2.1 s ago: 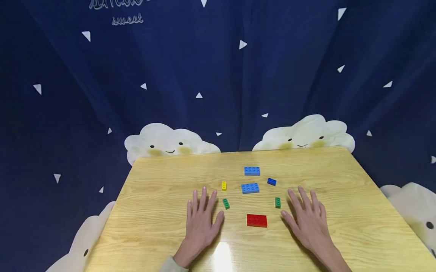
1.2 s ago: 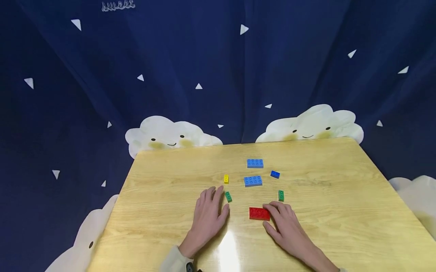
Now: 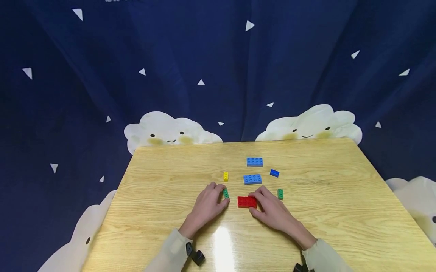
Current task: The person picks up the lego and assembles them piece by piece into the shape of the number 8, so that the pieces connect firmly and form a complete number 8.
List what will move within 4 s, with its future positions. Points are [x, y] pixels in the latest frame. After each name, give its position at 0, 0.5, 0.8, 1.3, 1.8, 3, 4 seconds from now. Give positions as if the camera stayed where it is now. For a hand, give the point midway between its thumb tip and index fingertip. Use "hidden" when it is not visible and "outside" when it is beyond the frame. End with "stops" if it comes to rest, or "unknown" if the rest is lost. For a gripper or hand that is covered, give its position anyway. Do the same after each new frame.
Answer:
small green lego brick: [226, 194] [230, 197] [232, 198] stops
left hand: [229, 194] [234, 198] [235, 198] [237, 198] stops

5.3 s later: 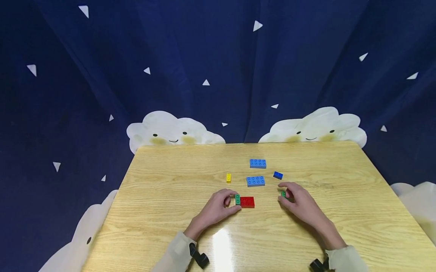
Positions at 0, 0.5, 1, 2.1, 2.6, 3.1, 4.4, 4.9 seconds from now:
small green lego brick: [283, 195] [285, 196] [284, 195] [268, 196] [258, 198] [253, 199] stops
right hand: [280, 192] [285, 195] [285, 195] [268, 198] [258, 200] [253, 201] stops

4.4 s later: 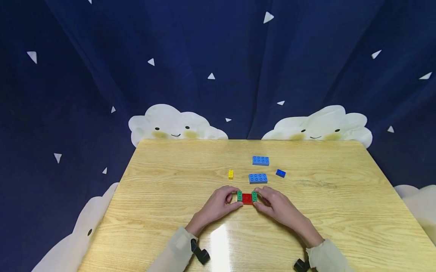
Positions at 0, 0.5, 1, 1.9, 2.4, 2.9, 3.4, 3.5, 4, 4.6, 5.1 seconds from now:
small green lego brick: [255, 197] [254, 197] [258, 196] [265, 197] [265, 197] [264, 197] stops
light blue lego brick: [258, 178] [258, 178] [258, 178] [258, 178] [259, 178] [254, 179] [250, 179] [251, 181] [254, 186] [254, 188] [255, 191]
left hand: [244, 198] [244, 198] [247, 198] [252, 178] [257, 178] [253, 179] [249, 180] [249, 180] [252, 186] [252, 188] [252, 191]

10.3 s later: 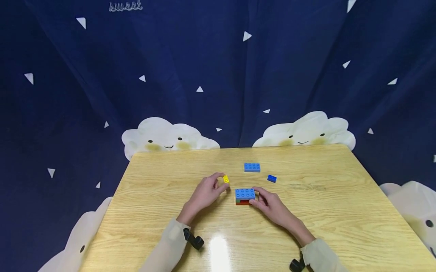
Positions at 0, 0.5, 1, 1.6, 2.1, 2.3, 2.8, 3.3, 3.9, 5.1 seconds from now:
small yellow lego brick: [226, 179] [235, 189] [237, 189] stops
small dark blue lego brick: [272, 178] [272, 178] [272, 178] [272, 178] [272, 178] [272, 178] [272, 178] [272, 178] [272, 178] [258, 187]
left hand: [229, 180] [239, 189] [240, 191] stops
right hand: [252, 195] [252, 195] [251, 195] [251, 195] [251, 195] [251, 195] [251, 195] [251, 196] [262, 189] [260, 184]

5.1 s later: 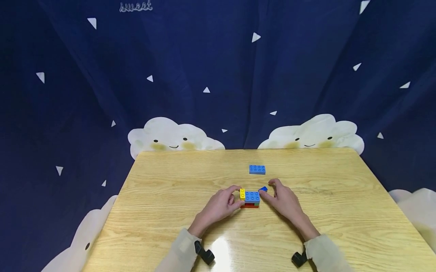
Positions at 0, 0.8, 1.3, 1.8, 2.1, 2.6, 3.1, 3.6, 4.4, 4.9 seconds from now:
right hand: [266, 187] [263, 187] [260, 188] [257, 193] stops

